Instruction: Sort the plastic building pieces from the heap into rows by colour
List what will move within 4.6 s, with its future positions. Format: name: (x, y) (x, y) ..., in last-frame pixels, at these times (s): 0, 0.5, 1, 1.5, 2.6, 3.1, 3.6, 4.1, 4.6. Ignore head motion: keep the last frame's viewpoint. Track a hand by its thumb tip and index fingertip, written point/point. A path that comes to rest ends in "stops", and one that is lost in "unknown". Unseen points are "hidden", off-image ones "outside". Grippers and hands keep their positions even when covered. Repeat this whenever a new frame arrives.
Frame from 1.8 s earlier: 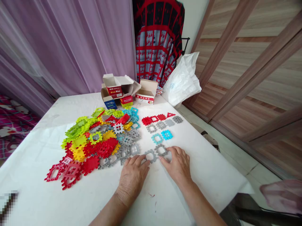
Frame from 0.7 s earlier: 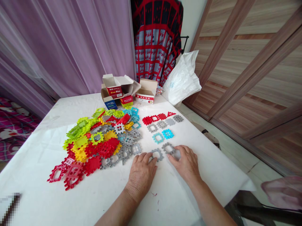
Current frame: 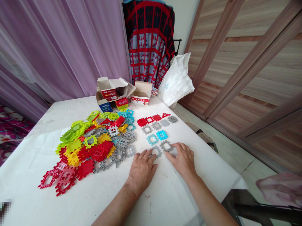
grey square piece with oval hole: (156, 152) (157, 152) (156, 151) (156, 151) (156, 151) (156, 153) (158, 150) (160, 127) (150, 129)
grey square piece with oval hole: (166, 146) (173, 142) (190, 135) (180, 123) (173, 119) stops
left hand: (156, 164)/(157, 156) (153, 164)/(155, 154) (140, 162)/(143, 154) (140, 162)/(144, 155) (135, 162)/(141, 161) (128, 164)/(134, 165) stops
right hand: (168, 151)/(172, 146) (175, 146)/(179, 142) (192, 140)/(195, 137) (180, 126)/(184, 123) (175, 128)/(173, 129) (156, 158)/(159, 149) (160, 154)/(161, 146) (159, 129)/(162, 124) (148, 132)/(152, 127)

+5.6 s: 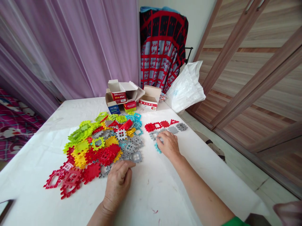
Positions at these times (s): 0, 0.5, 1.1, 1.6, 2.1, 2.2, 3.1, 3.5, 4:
grey square window piece: (130, 148) (128, 148) (131, 162) (134, 166) (133, 177) (134, 178) (171, 132) (169, 131) (166, 131)
left hand: (127, 167)/(134, 167) (116, 162)/(122, 160) (127, 161)/(129, 159) (132, 164)/(129, 166) (131, 165)/(132, 167) (132, 165)/(133, 168) (132, 162)/(135, 161) stops
right hand: (158, 138)/(157, 138) (131, 152)/(133, 145) (145, 159)/(137, 164) (150, 163)/(147, 154) (147, 178)/(140, 159) (145, 184)/(139, 161) (167, 136)/(172, 133) stops

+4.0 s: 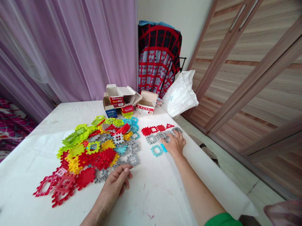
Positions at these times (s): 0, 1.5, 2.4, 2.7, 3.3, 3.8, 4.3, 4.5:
grey square window piece: (162, 136) (162, 137) (160, 135) (160, 136) (186, 142) (188, 143) (190, 144) (185, 129)
left hand: (131, 168)/(132, 167) (122, 174)/(122, 177) (120, 175)/(119, 179) (121, 176)/(120, 179) (123, 178)/(122, 180) (124, 178)/(121, 178) (127, 178)/(123, 178) (127, 178)/(122, 178)
right hand: (162, 139)/(166, 136) (144, 165)/(142, 167) (165, 140)/(159, 135) (164, 141)/(158, 135) (184, 145)/(189, 141) unknown

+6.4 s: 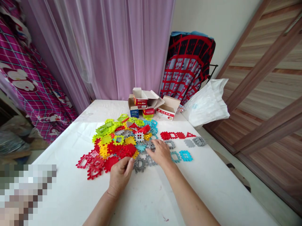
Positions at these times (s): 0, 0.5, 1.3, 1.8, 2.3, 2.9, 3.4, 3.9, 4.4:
grey square window piece: (151, 146) (155, 148) (146, 168) (175, 146) (172, 145) (170, 144) stops
grey square window piece: (151, 160) (151, 160) (151, 160) (151, 160) (151, 160) (151, 160) (151, 160) (151, 164) (144, 163)
left hand: (132, 159)/(132, 166) (136, 162)/(137, 160) (142, 163)/(140, 168) (142, 163)/(143, 166) (142, 163)/(144, 167) (137, 159)/(139, 165) (129, 155)/(132, 161) (142, 163)/(142, 164) (141, 162)/(139, 169)
right hand: (148, 148)/(151, 142) (159, 143)/(157, 143) (150, 177)/(150, 163) (172, 146)/(177, 144) (171, 148)/(175, 145) (171, 148)/(171, 147) (153, 165)/(152, 163) (155, 156)/(155, 165) (148, 167)/(148, 158)

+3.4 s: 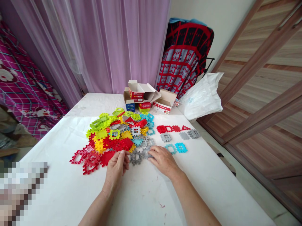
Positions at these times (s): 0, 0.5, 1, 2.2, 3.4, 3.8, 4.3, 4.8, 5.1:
grey square window piece: (148, 153) (148, 157) (141, 156) (168, 138) (166, 137) (166, 137) (166, 137) hidden hidden
grey square window piece: (150, 143) (150, 143) (150, 143) (150, 143) (150, 152) (141, 156) (148, 147) (172, 141) (168, 137)
left hand: (126, 149)/(129, 155) (140, 157)/(139, 157) (138, 155)/(136, 163) (136, 154)/(138, 158) (138, 155)/(138, 155) (138, 155)/(137, 162) (136, 154)/(137, 155) stops
right hand: (150, 157)/(148, 155) (152, 149)/(152, 158) (145, 160)/(145, 152) (167, 139)/(171, 138) (154, 147)/(152, 152) (148, 155)/(146, 149) (152, 152)/(154, 144) (169, 139)/(173, 137) (168, 140)/(172, 137)

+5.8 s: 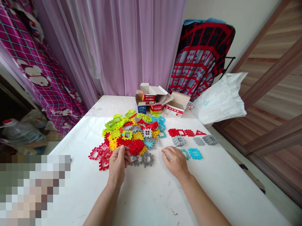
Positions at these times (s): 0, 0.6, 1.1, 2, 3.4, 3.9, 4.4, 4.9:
grey square window piece: (148, 133) (147, 133) (145, 154) (183, 139) (177, 140) stops
left hand: (125, 145)/(128, 151) (122, 144)/(126, 149) (142, 152)/(141, 156) (147, 156)/(152, 159) (127, 146)/(134, 151) stops
right hand: (165, 151)/(162, 152) (151, 133)/(152, 130) (150, 150)/(148, 144) (180, 142)/(187, 140) (155, 145)/(153, 143) (137, 129)/(135, 127) (137, 130)/(136, 128) (136, 131)/(134, 131)

